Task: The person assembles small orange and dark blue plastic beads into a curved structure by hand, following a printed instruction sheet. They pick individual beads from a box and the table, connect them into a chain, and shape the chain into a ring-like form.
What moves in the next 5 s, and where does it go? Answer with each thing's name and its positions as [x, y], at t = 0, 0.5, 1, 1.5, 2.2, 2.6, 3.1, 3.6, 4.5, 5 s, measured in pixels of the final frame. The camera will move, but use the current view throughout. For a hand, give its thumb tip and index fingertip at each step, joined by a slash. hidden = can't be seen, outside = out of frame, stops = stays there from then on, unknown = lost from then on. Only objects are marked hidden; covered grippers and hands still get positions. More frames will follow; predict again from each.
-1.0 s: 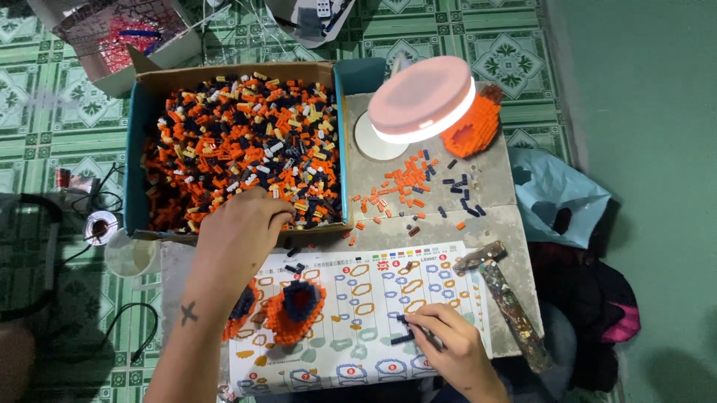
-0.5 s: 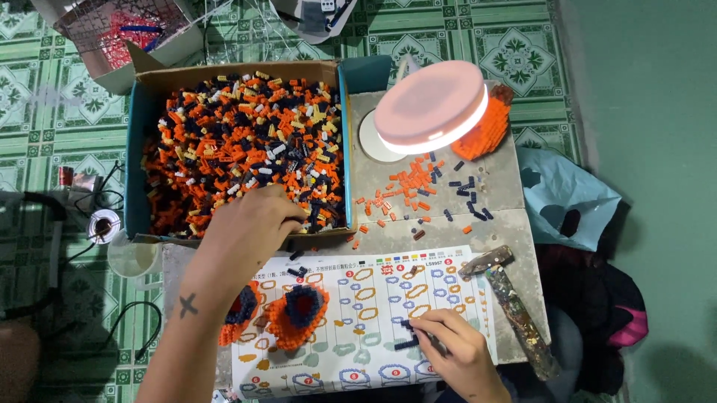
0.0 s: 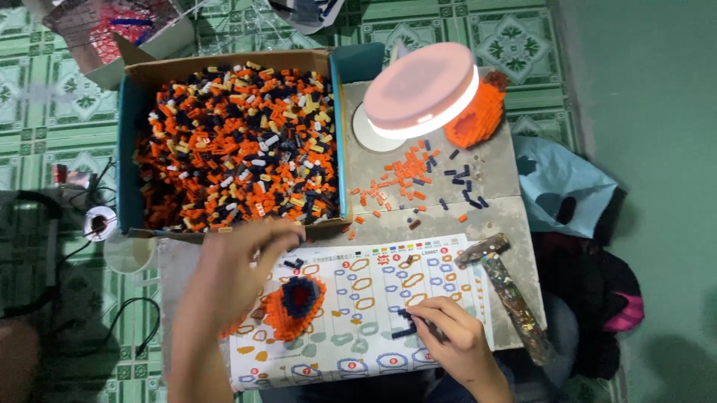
curved dark blue bead chain: [409, 326] [401, 322] [398, 318] [393, 327] [396, 333] stops
tiny dark blue bead: [300, 236] [395, 361] [427, 338] [428, 324] [427, 318] [431, 316] [432, 317] [432, 315] [425, 315] [390, 323]
left hand: [293, 245]/[302, 228] [399, 374]/[391, 366] [376, 338]/[383, 316] [374, 332]/[370, 317] [385, 341]/[375, 317] [386, 337]/[376, 318] [386, 338]/[376, 320] [389, 339]/[378, 320] [391, 339]/[381, 323] [389, 338]/[383, 323]
right hand: [419, 325]/[411, 311] [407, 381]/[397, 356] [427, 345]/[428, 332] [432, 339]/[430, 322] [428, 327]/[427, 310] [433, 326]/[433, 309] [434, 328]/[435, 308] [432, 327]/[433, 306] [429, 329]/[429, 315] [400, 335]/[393, 321]

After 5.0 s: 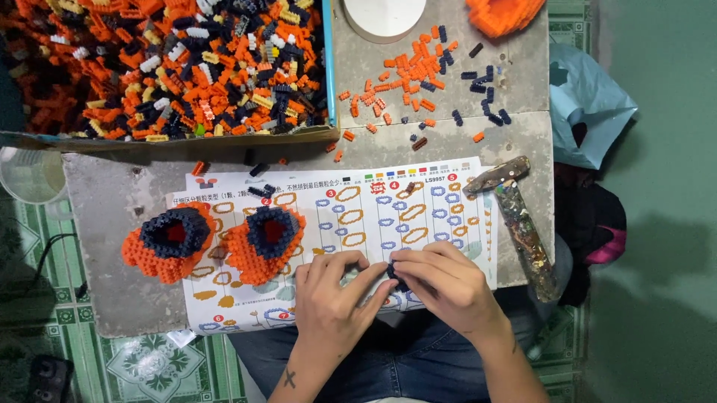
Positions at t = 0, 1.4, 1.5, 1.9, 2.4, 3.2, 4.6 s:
oblong dark blue bead: [457, 118] [457, 118] [457, 118] [457, 118] [457, 118] [457, 118] [394, 269]
left hand: [388, 282]/[382, 265] [389, 285]/[382, 267] [388, 285]/[383, 268] [394, 284]/[382, 271] [388, 287]/[386, 272] [389, 283]/[389, 267] [396, 301]/[390, 276]
right hand: [402, 280]/[397, 266] [400, 286]/[394, 268] [402, 290]/[390, 268] [412, 300]/[414, 280] [414, 292]/[414, 274] [443, 273]/[440, 255] [409, 281]/[402, 268]

